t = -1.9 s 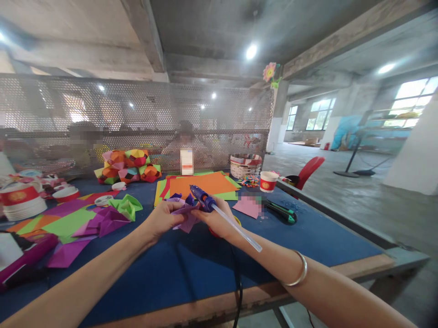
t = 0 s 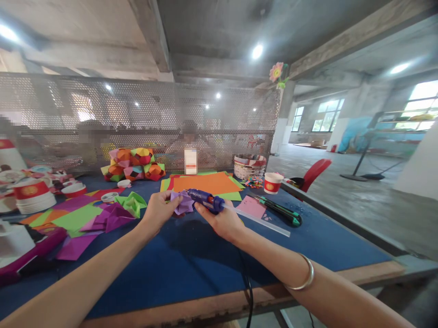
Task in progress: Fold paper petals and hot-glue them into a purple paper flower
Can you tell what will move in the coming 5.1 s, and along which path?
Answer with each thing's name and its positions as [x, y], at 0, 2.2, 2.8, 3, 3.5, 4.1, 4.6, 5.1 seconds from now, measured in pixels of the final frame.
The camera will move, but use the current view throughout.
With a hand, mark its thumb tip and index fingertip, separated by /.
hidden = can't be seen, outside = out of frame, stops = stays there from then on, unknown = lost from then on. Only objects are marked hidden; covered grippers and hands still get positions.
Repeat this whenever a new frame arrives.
purple folded paper flower: [182, 203] [180, 202] [191, 214] [192, 215] [191, 214] stops
blue hot glue gun: [208, 201] hidden [219, 192] [220, 192] [216, 193] [216, 193] [214, 196] [205, 202]
left hand: [186, 197]/[184, 202] [181, 195]/[179, 200] [199, 208]/[195, 211] [199, 209]/[196, 212] [198, 208]/[194, 212] [200, 208]/[195, 212] [200, 210]/[195, 213] [193, 210]/[189, 214]

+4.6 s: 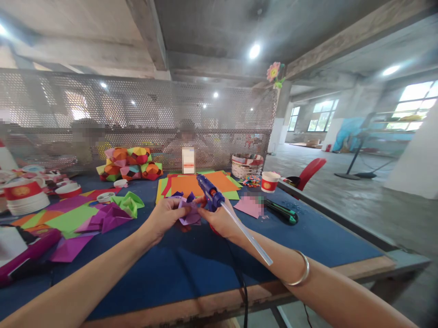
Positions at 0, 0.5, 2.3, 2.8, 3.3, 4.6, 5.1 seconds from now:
blue hot glue gun: [211, 195] [203, 201] [210, 196] [210, 196] hidden [209, 197] [210, 198]
right hand: [196, 208]/[198, 201] [203, 214]/[197, 207] [190, 212]/[200, 206] [190, 213]/[199, 207] unknown

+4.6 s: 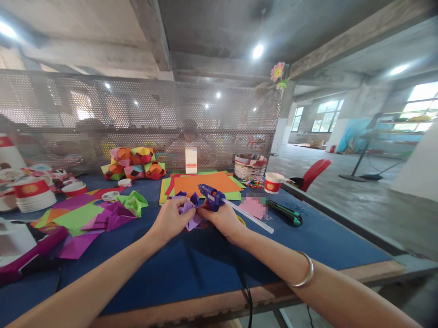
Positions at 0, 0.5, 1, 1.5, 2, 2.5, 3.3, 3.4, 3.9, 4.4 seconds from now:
purple folded paper flower: [191, 216] [193, 217] [194, 218] [194, 220] [194, 225] [194, 222] [195, 225] [194, 220] [187, 210] [195, 212]
left hand: [195, 210]/[195, 212] [196, 210]/[198, 213] [195, 209]/[198, 210] [195, 211]/[197, 214] [193, 214]/[195, 218] [191, 213]/[198, 214] [192, 213]/[195, 215] [191, 209]/[195, 210] [183, 201]/[187, 202] [194, 215]/[198, 203]

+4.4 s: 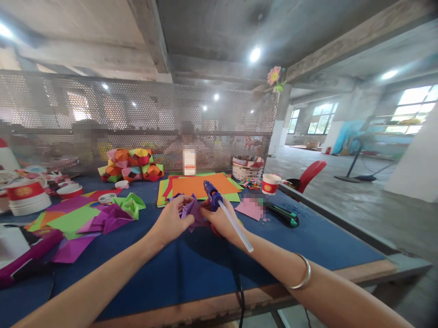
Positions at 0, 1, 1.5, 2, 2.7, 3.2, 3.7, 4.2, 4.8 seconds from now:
purple folded paper flower: [193, 213] [192, 213] [191, 215] [192, 215] [193, 215] [186, 207] [180, 205] stops
blue hot glue gun: [214, 197] [211, 199] [217, 194] [210, 198] [211, 198] [213, 195] [209, 199] [206, 203] [206, 203]
left hand: [192, 216]/[196, 204] [194, 207]/[191, 204] [193, 209]/[191, 205] [197, 210]/[194, 205] [202, 211]/[195, 214] [190, 203]/[186, 205] [182, 199]/[179, 203] stops
right hand: [199, 208]/[203, 205] [197, 204]/[198, 204] [200, 201]/[203, 206] [196, 209]/[197, 209] [197, 210]/[198, 209] [200, 199]/[199, 204] unknown

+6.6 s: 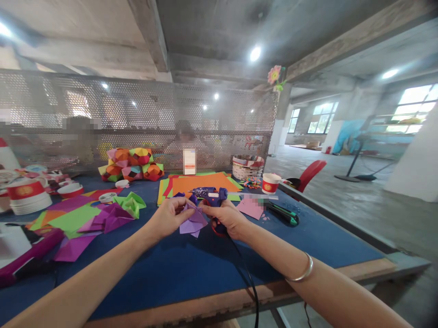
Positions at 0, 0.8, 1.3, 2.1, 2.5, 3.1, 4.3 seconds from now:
blue hot glue gun: [210, 197] [206, 200] [205, 202] [207, 199] [207, 201] [203, 204] [209, 199]
left hand: [199, 212]/[197, 212] [194, 212]/[195, 214] [194, 219]/[197, 218] [193, 215]/[194, 214] [192, 218]/[196, 215] [191, 219]/[195, 221] [186, 207]/[186, 206]
right hand: [195, 207]/[201, 207] [193, 211]/[200, 212] [196, 213]/[199, 213] [197, 212]/[199, 213] [199, 214]/[200, 213] [200, 217]/[199, 213] [196, 210]/[198, 210]

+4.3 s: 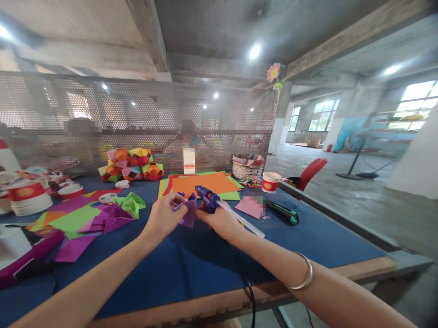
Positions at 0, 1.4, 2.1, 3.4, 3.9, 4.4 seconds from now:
purple folded paper flower: [187, 211] [192, 216] [193, 218] [180, 207] stops
left hand: [185, 207]/[186, 206] [193, 210]/[195, 210] [196, 213]/[197, 212] [183, 201]/[182, 201] stops

